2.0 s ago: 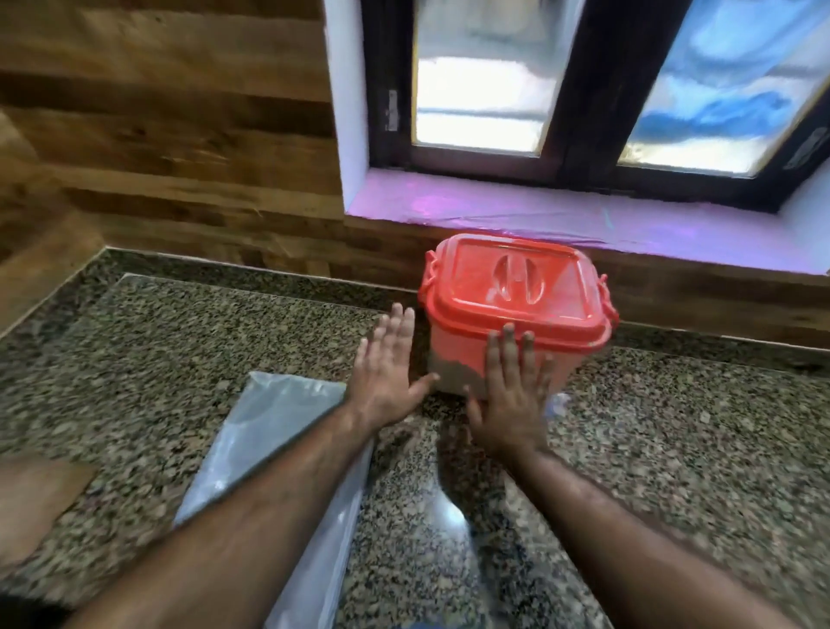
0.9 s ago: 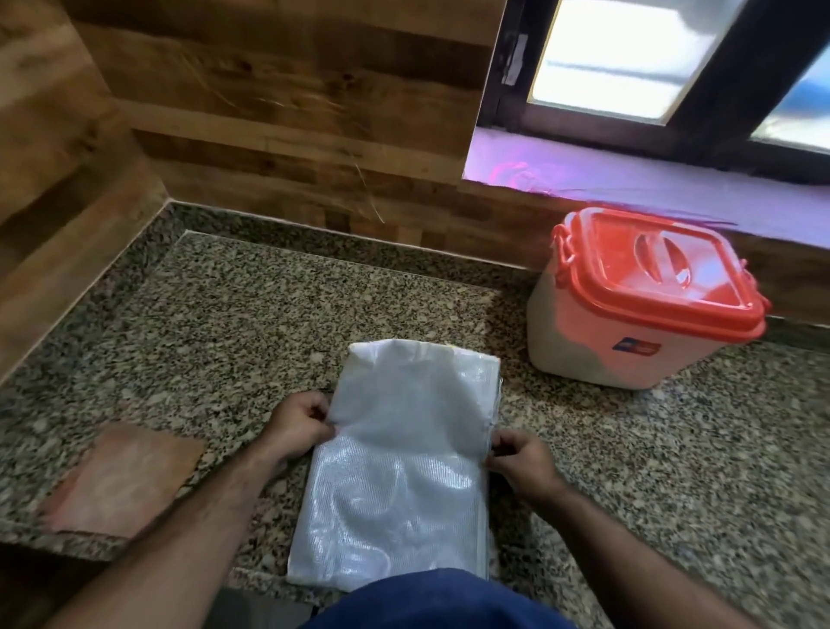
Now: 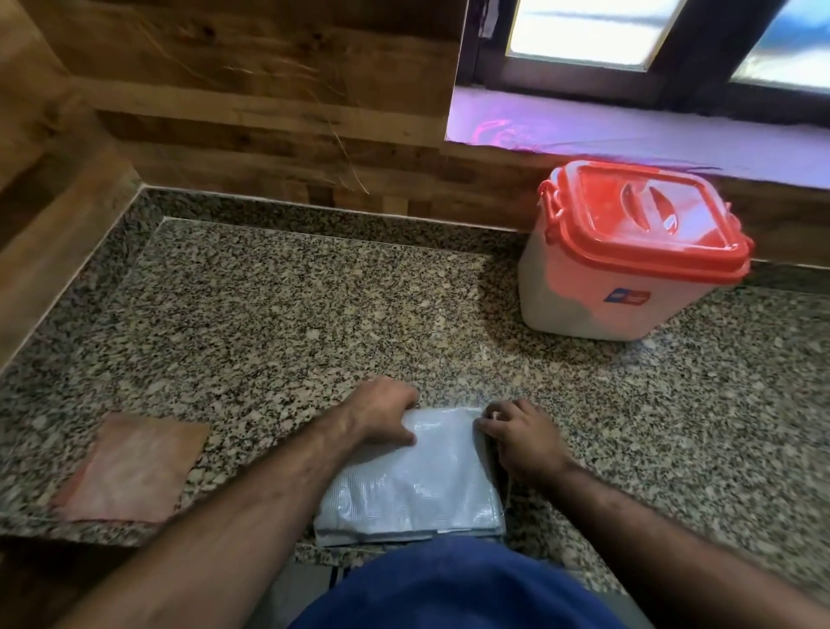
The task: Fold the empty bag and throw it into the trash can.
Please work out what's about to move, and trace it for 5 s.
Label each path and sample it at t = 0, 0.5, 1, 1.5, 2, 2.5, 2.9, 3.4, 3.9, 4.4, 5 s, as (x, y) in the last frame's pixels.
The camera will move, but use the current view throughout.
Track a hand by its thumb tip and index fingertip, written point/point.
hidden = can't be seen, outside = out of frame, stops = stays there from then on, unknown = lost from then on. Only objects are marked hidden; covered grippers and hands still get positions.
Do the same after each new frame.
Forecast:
white plastic bag: (415, 480) (397, 440) (421, 391) (421, 421) (420, 408) (342, 533) outside outside outside outside outside
blue dustpan: hidden hidden hidden hidden hidden outside outside outside outside outside (255, 582)
left hand: (417, 438)/(413, 415) (386, 393)/(384, 384) (377, 382)/(378, 354) (358, 399)/(376, 391) (342, 382)/(361, 366) (322, 550)/(313, 515) outside outside outside outside outside
right hand: (500, 442)/(477, 423) (492, 403)/(503, 372) (461, 403)/(455, 364) (485, 385)/(473, 379) (456, 413)/(454, 373) (348, 481)/(328, 444) outside outside outside outside outside

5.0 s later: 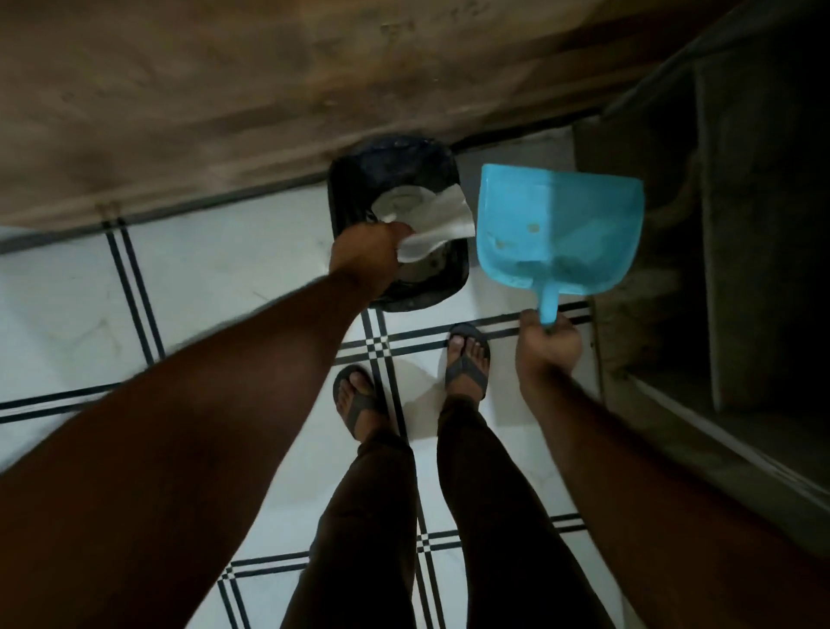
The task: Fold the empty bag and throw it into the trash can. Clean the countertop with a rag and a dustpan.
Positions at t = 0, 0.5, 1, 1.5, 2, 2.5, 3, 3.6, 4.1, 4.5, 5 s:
white plastic bag: (432, 223) (429, 236) (423, 240) (414, 251) (414, 251) (414, 251) hidden hidden hidden hidden hidden
blue dustpan: (558, 231) (564, 244) (556, 246) (543, 235) (569, 179) hidden hidden hidden hidden outside outside
left hand: (405, 250)/(410, 236) (397, 256)/(391, 244) (402, 255)/(400, 247) (404, 287)/(399, 271) (367, 259)/(361, 254) unknown
right hand: (529, 311)/(534, 320) (533, 310)/(537, 320) (524, 312)/(527, 322) (519, 315)/(522, 323) (624, 326)/(566, 385) unknown

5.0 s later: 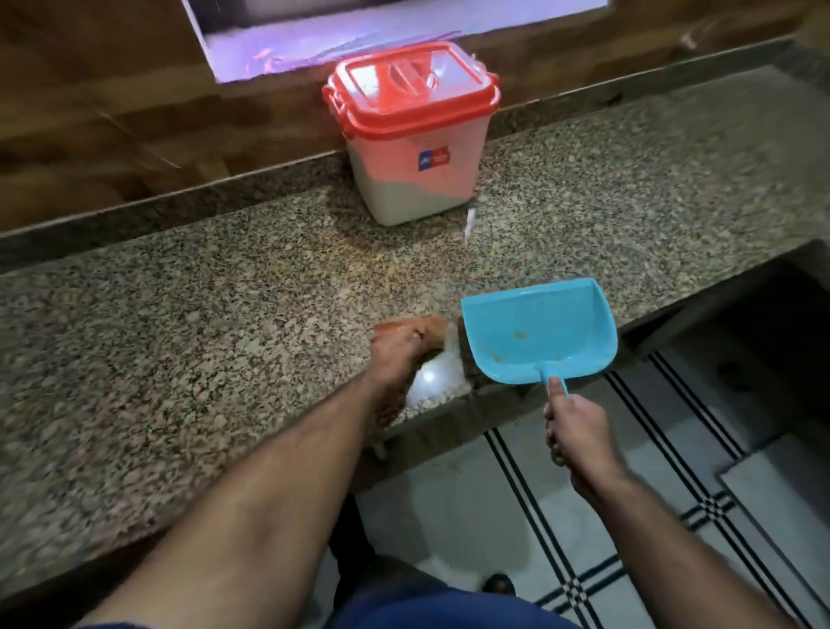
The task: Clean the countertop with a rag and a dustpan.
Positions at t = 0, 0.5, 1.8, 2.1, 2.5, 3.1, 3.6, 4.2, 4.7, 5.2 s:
orange rag: (412, 333) (342, 378) (415, 320) (487, 357) (395, 359) (411, 350) (494, 332) (502, 336) (509, 322) (532, 306)
blue dustpan: (538, 332) (533, 411) (487, 442) (498, 434) (499, 433) (513, 431) (527, 431) (535, 421) (526, 410) (555, 400)
left hand: (443, 344)/(437, 343) (328, 366)/(350, 350) (434, 327)/(429, 315) (482, 343)/(490, 353) (402, 341)/(382, 337) (416, 351)/(415, 356) (481, 328)/(488, 316) (479, 344)/(500, 334) (495, 329)/(507, 325) (523, 311)/(531, 311)
right hand: (553, 376)/(545, 414) (556, 456)/(559, 506) (513, 478)/(517, 529) (521, 466)/(518, 513) (526, 467)/(532, 520) (542, 458)/(550, 501) (563, 456)/(572, 494) (568, 438)/(577, 473) (560, 426)/(569, 460) (594, 410)/(608, 443)

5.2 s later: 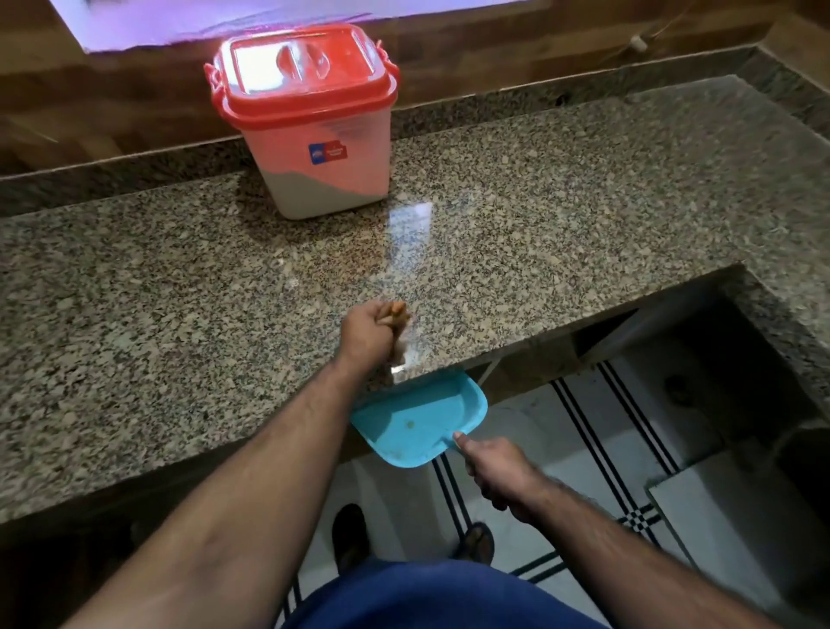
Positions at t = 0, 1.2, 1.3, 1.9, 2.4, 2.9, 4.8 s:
orange rag: (396, 320) (497, 339) (482, 339) (441, 320) (472, 311) (442, 435) hidden
blue dustpan: (420, 419) (478, 407) (475, 406) (446, 415) (466, 420) (459, 439) outside
left hand: (397, 324)/(404, 324) (500, 343)/(511, 341) (482, 350)/(489, 350) (443, 311)/(447, 313) (467, 321)/(479, 315) (438, 432)/(460, 417) unknown
right hand: (457, 432)/(464, 468) (506, 417)/(519, 451) (506, 417)/(518, 451) (484, 429)/(494, 465) (501, 433)/(514, 467) (484, 453)/(499, 485) outside

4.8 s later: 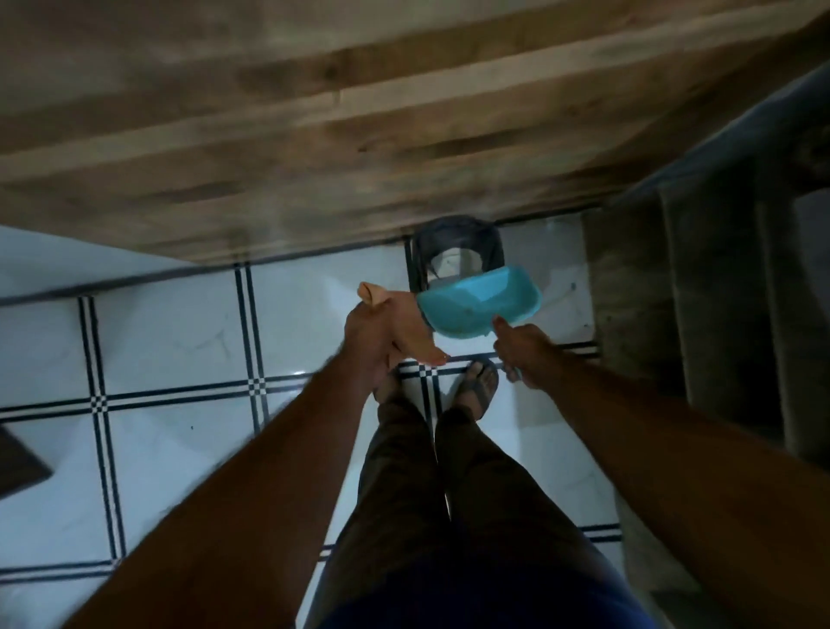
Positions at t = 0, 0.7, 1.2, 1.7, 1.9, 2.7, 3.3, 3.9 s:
orange rag: hidden (394, 327) (390, 320) (393, 315) (390, 317) (460, 256) outside outside
blue dustpan: (479, 302) (466, 304) (472, 283) (464, 295) (461, 292) (471, 307) stops
right hand: (496, 316)/(497, 345) (473, 311)/(470, 328) (452, 329)/(466, 343) (445, 345)/(454, 358) (449, 343)/(458, 356) (477, 258)/(470, 245) outside outside

